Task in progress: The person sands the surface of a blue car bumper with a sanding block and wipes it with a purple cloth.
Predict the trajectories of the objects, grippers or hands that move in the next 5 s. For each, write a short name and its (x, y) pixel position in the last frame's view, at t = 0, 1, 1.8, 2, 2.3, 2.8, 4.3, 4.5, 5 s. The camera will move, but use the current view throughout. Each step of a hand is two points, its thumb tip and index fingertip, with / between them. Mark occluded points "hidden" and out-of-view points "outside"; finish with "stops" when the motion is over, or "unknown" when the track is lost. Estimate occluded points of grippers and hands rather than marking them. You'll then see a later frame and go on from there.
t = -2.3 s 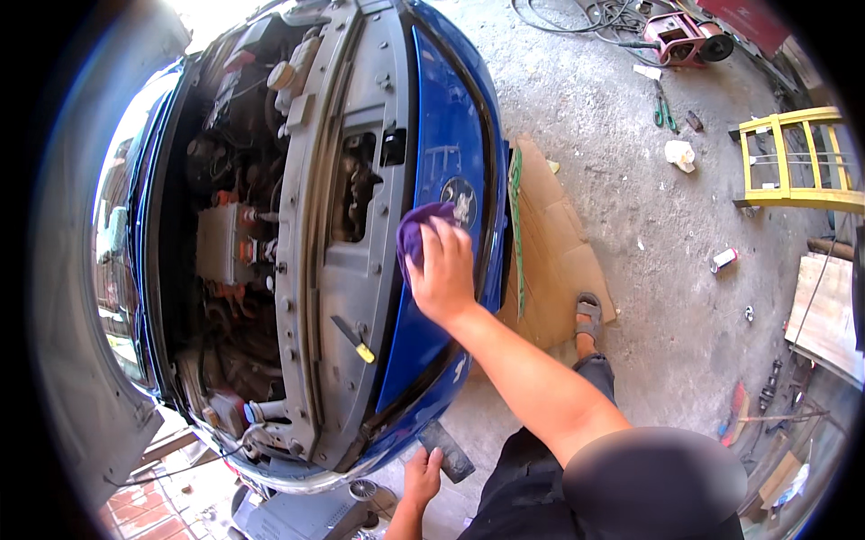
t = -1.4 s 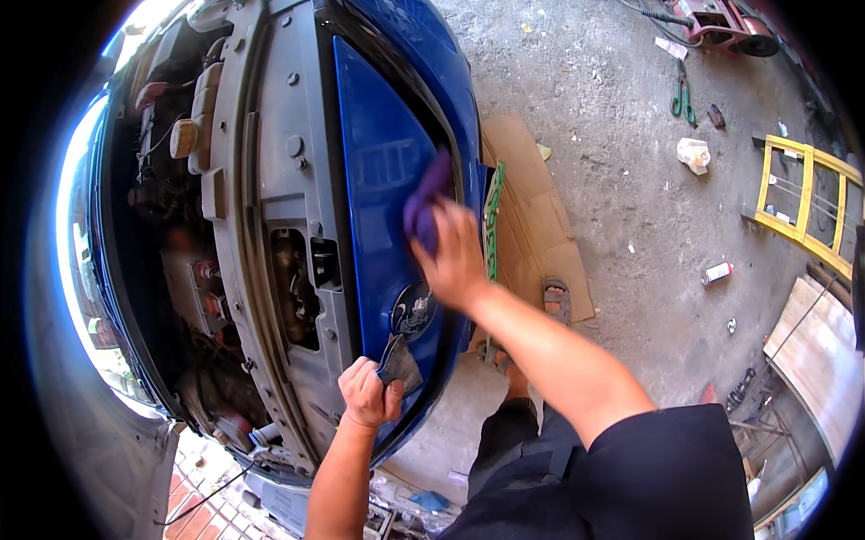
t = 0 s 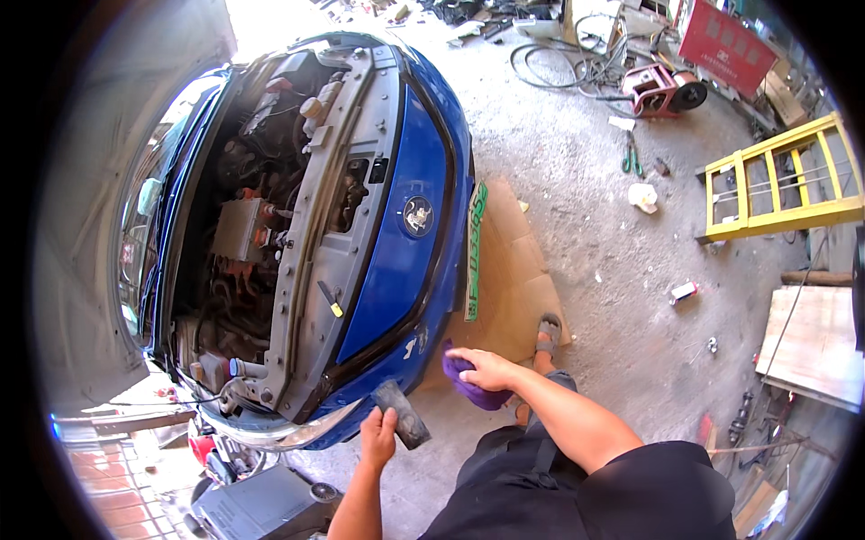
purple cloth: (473, 383) (582, 387) (650, 445) (638, 439) (635, 445) (595, 506) (586, 496) (590, 485) (583, 493)
gray sandpaper block: (401, 414) (552, 353) (667, 414) (657, 413) (659, 421) (621, 489) (613, 477) (616, 473) (609, 478)
left hand: (390, 407)/(394, 413) (502, 368)/(503, 372) (347, 301)/(341, 309) (346, 301)/(341, 309) (382, 310)/(376, 297) (413, 318)/(422, 292) (416, 319)/(423, 290) (411, 331)/(417, 300) (412, 323)/(420, 292)
right hand: (464, 378)/(451, 350) (562, 370)/(562, 364) (660, 418)/(662, 421) (652, 420)/(653, 422) (650, 428)/(652, 430) (614, 493)/(613, 493) (605, 482)/(606, 483) (608, 479)/(609, 479) (600, 483)/(601, 483)

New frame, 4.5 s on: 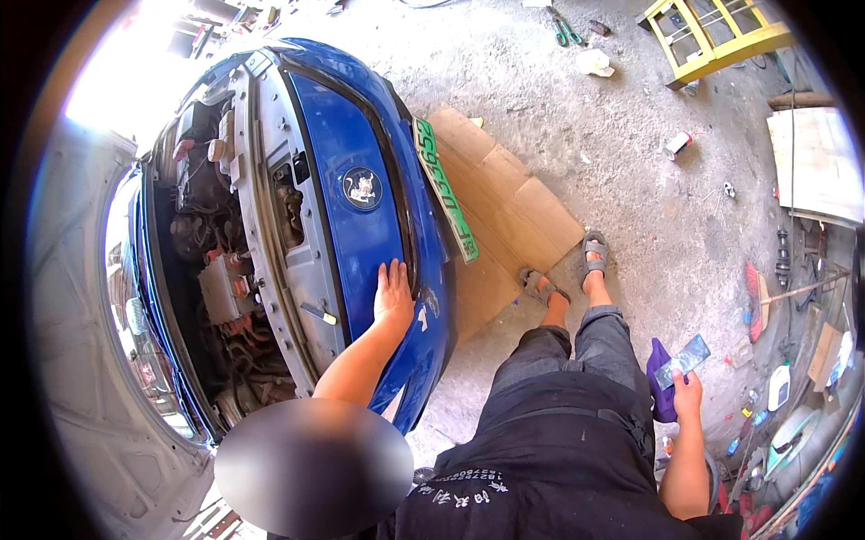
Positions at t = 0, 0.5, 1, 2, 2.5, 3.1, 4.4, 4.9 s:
purple cloth: (661, 383) (656, 394) (664, 366) (686, 365) (711, 327) (745, 265) (761, 149) (757, 166)
gray sandpaper block: (683, 362) (677, 369) (682, 341) (693, 321) (713, 286) (748, 229) (743, 114) (741, 144)
small black and yellow blade tool: (319, 313) (319, 313) (319, 313) (312, 316) (392, 341) (531, 350) (696, 374) (709, 385)
left hand: (414, 301)/(406, 268) (412, 293)/(404, 258) (421, 317)/(412, 309) (327, 310)/(323, 313) (400, 340)/(401, 344) (533, 351)/(529, 358) (694, 370)/(682, 374) (708, 379)/(689, 387)
right hand: (676, 372)/(678, 370) (670, 378)/(671, 377) (679, 351)/(679, 350) (688, 334)/(689, 335) (708, 297)/(710, 300) (747, 236)/(745, 239) (748, 125)/(747, 125) (751, 162)/(752, 154)

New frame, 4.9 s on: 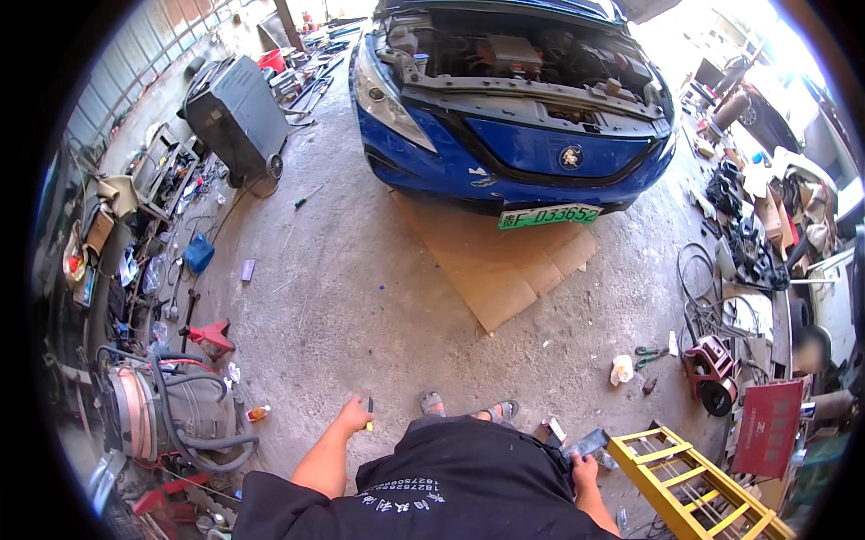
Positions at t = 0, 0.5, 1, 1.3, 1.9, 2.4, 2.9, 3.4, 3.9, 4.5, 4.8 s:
purple cloth: (569, 463) hidden hidden hidden hidden hidden hidden hidden (539, 490) (572, 469) (594, 460)
gray sandpaper block: (587, 444) (576, 459) (571, 467) (568, 468) (565, 469) (568, 466) (571, 465) (567, 464) (563, 471) (598, 450) (616, 449)
small black and yellow blade tool: (370, 413) (367, 395) (384, 389) (384, 394) (387, 389) (389, 392) (383, 391) hidden hidden hidden hidden
left hand: (371, 417)/(362, 399) (368, 395)/(367, 392) (387, 382)/(386, 382) (390, 378)/(389, 385) (393, 380)/(391, 382) (399, 375)/(395, 384) (396, 371)/(392, 386) (395, 373)/(383, 386) (393, 387)/(377, 395) (456, 356)/(436, 362) (479, 346)/(459, 354)
right hand: (573, 453)/(578, 459) (562, 468)/(566, 473) (551, 477)/(556, 482) (549, 477)/(554, 484) (546, 478)/(550, 482) (551, 475)/(556, 482) (552, 473)/(557, 480) (549, 474)/(553, 479) (550, 477)/(554, 483) (591, 454)/(589, 456) (609, 451)/(607, 456)

